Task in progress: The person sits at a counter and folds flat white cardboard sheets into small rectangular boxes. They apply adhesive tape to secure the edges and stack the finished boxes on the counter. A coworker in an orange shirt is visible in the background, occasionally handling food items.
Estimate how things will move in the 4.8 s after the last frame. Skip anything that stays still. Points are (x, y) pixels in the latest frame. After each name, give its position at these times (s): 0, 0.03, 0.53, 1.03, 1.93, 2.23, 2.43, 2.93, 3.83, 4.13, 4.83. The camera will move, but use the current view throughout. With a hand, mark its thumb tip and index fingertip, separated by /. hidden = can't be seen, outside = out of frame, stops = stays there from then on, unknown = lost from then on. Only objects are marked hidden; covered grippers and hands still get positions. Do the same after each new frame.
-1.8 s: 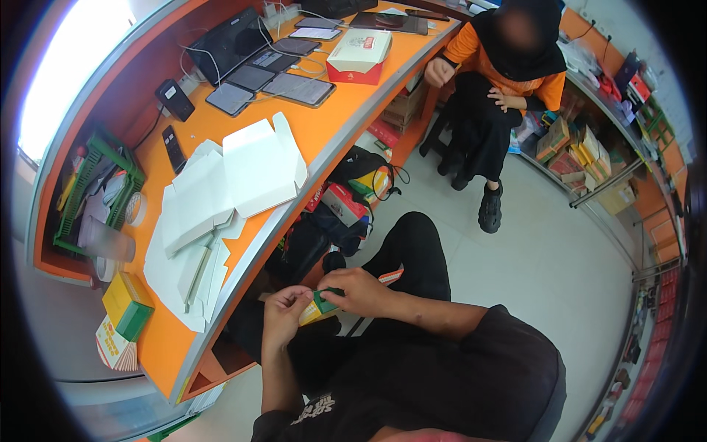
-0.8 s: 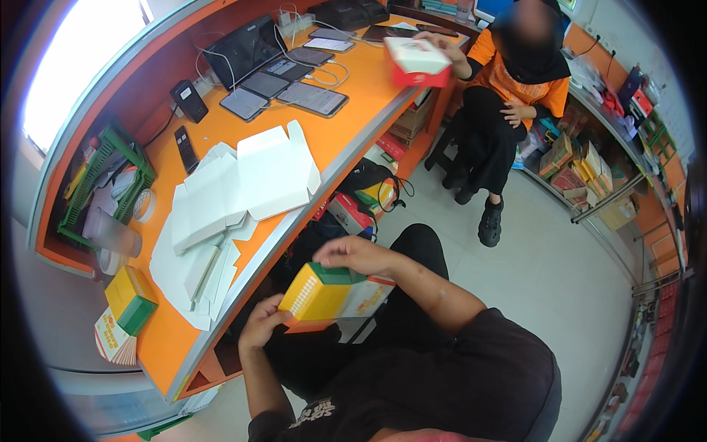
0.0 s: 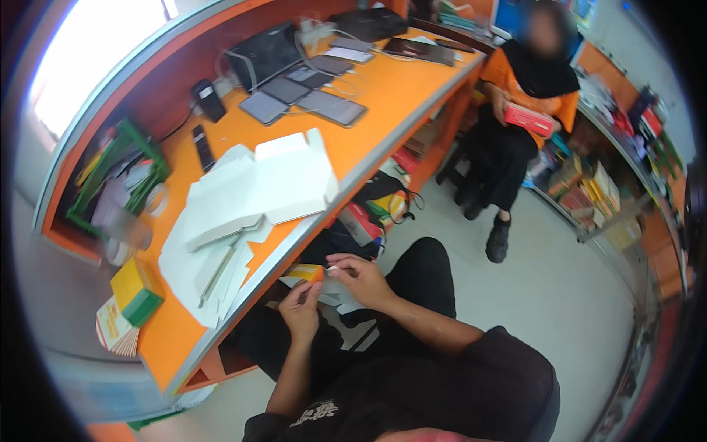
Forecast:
yellow, green and orange cardboard food box: (313, 281) (315, 277) (320, 278) (316, 274) (321, 274) (335, 276) (336, 270) (336, 264) (331, 276) stops
left hand: (320, 285)/(317, 281) (320, 283)/(317, 279) (335, 283)/(332, 277) (334, 281)/(331, 275) (314, 274)/(312, 269) (343, 281)/(339, 269) (360, 291)/(351, 276) (353, 287)/(352, 277) (342, 275)/(344, 267) (338, 274)/(341, 266) (337, 278)/(338, 270)
right hand: (334, 274)/(330, 272) (336, 272)/(333, 271) (339, 275)/(336, 273) (341, 278)/(334, 272) (336, 293)/(338, 276) (347, 273)/(354, 269) (353, 267)/(356, 265) (356, 265)/(356, 265) (347, 269)/(346, 264) (347, 266)/(347, 262) (346, 276)/(346, 273)

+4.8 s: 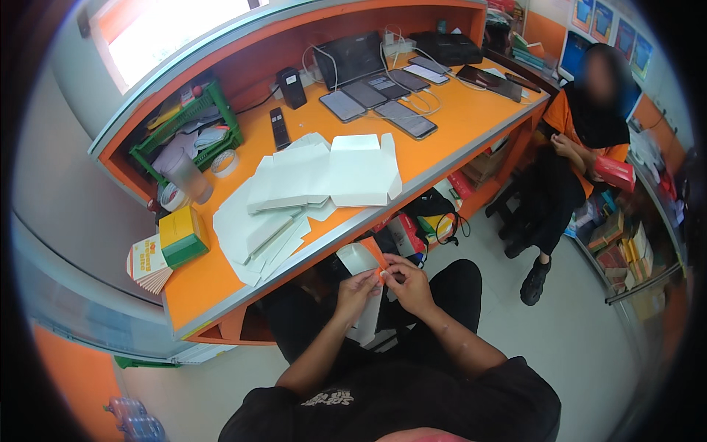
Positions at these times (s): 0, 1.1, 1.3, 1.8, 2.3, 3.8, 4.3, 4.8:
yellow, green and orange cardboard food box: (368, 276) (357, 298) (350, 289) (346, 277) (364, 289) (331, 285) (362, 286) (358, 290)
left hand: (376, 276)/(378, 269) (334, 276)/(357, 271) (349, 281)/(364, 272) (364, 273)/(366, 268) (369, 282)/(365, 280) (367, 289)/(364, 281) (375, 318)/(380, 305) (355, 274)/(356, 273)
right hand: (385, 274)/(385, 272) (383, 301)/(385, 271) (378, 294)/(388, 266) (377, 300)/(380, 279) (387, 279)/(386, 276) (374, 294)/(372, 292) (372, 290)/(375, 279) (374, 286)/(372, 273)

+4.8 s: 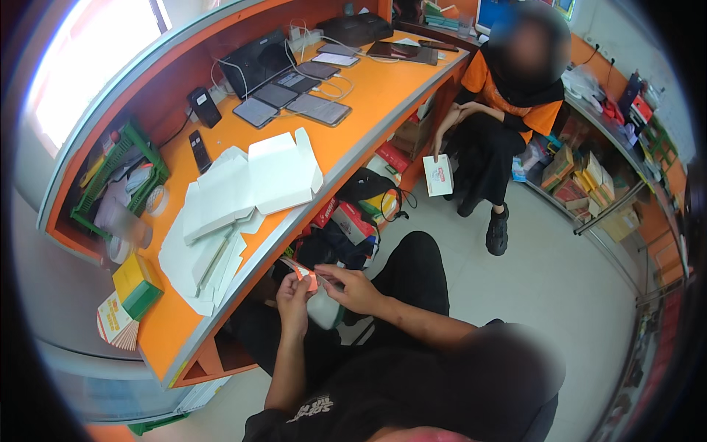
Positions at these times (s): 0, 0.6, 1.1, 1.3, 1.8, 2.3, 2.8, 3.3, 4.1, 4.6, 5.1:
yellow, green and orange cardboard food box: (314, 291) (322, 300) (319, 296) (315, 297) (306, 295) (345, 280) (323, 292) (335, 267) (331, 287) (333, 298) (331, 290)
left hand: (307, 276)/(308, 274) (319, 286)/(317, 282) (317, 281)/(311, 271) (315, 286)/(311, 276) (313, 283)/(309, 273) (354, 332)/(358, 316) (314, 281)/(309, 282) (323, 287)/(325, 285) (318, 298)/(322, 296) (316, 282)/(309, 277) (316, 276)/(310, 271)
right hand: (328, 283)/(322, 270) (327, 279)/(323, 272) (322, 278)/(317, 271) (324, 282)/(318, 275) (320, 286)/(317, 276) (330, 260)/(327, 253) (333, 290)/(329, 283) (333, 287)/(332, 282) (329, 301)/(330, 294) (337, 281)/(333, 281) (342, 253)/(340, 247)

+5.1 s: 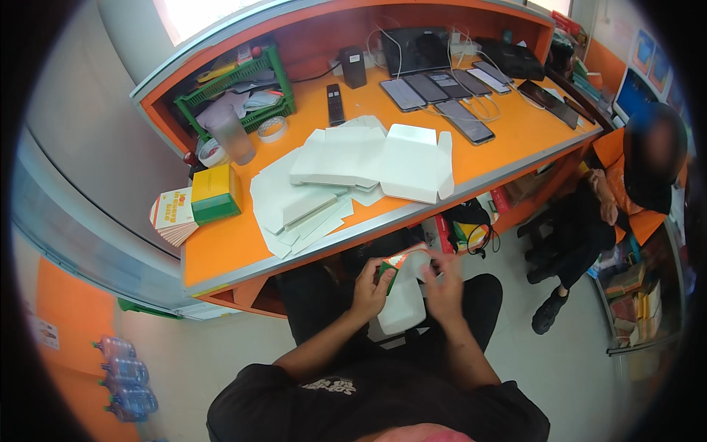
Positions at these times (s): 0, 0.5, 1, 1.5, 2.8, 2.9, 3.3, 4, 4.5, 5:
yellow, green and orange cardboard food box: (401, 290) (413, 310) (414, 298) (340, 284) (208, 203) (201, 203) (211, 203) (214, 201) (211, 199) (195, 201)
yellow, green and orange cardboard food box: (379, 159) (379, 159) (379, 159) (379, 159) (379, 159) (379, 159) (367, 164) (377, 161) (376, 162) (342, 121)
left hand: (396, 270)/(392, 263) (409, 266)/(405, 279) (393, 256)/(386, 272) (276, 212)/(316, 231) (199, 211)/(197, 202) (192, 205)/(195, 205) (197, 192)/(201, 196) (219, 183)/(205, 192) (208, 181)/(189, 191) (310, 116)/(275, 105)
right hand: (430, 262)/(430, 256) (440, 261)/(436, 279) (461, 267)/(427, 266) (377, 335)/(356, 254) (198, 224)/(203, 181) (190, 216)/(200, 178) (315, 180)/(333, 159) (340, 170)/(343, 166) (336, 157)/(334, 158) (337, 124)/(337, 121)

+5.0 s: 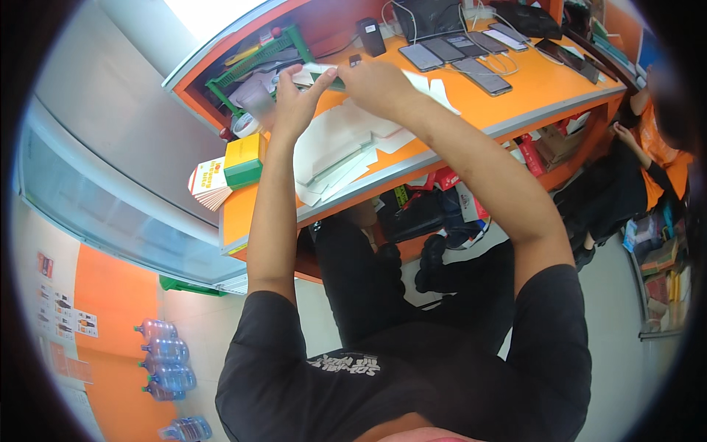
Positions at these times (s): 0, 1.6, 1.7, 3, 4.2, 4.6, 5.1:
yellow, green and orange cardboard food box: (359, 82) (433, 232) (436, 229) (416, 246) (413, 268) (415, 284) (419, 303)
left hand: (328, 77)/(297, 74) (403, 213)/(405, 218) (406, 213)/(406, 219) (414, 235)/(415, 232) (410, 243)/(417, 244) (416, 273)/(424, 275) (423, 293)/(432, 299)
right hand: (353, 83)/(353, 80) (426, 223)/(426, 220) (429, 222)/(430, 219) (422, 237)/(425, 232) (421, 252)/(422, 250) (424, 277)/(424, 270) (429, 299)/(428, 293)

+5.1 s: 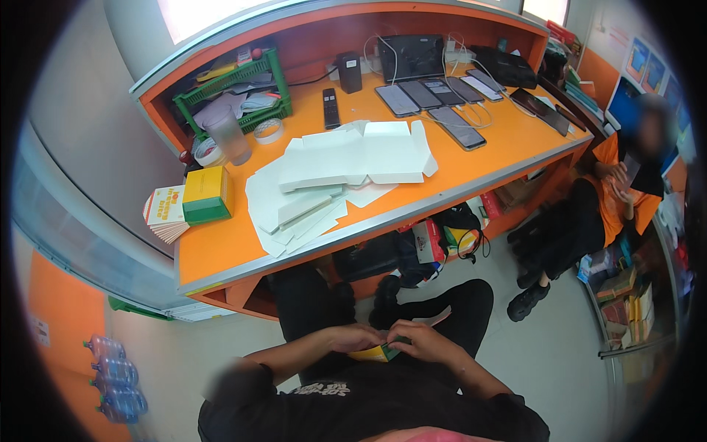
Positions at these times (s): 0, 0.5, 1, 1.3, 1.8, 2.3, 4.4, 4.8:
yellow, green and orange cardboard food box: (381, 349) (380, 350) (379, 353) (389, 310) (407, 253) (402, 256) (395, 246) (388, 251)
left hand: (385, 340)/(392, 343) (385, 343)/(391, 347) (385, 344)/(392, 348) (378, 301)/(385, 299) (390, 244)/(391, 244) (395, 248)/(392, 243) (397, 257)/(396, 252) (390, 255)/(392, 247)
right hand: (392, 347)/(392, 341) (393, 349)/(392, 344) (390, 347)/(389, 340) (409, 299)/(409, 296) (409, 261)/(417, 254) (410, 249)/(410, 245) (402, 255)/(404, 252) (394, 256)/(393, 250)

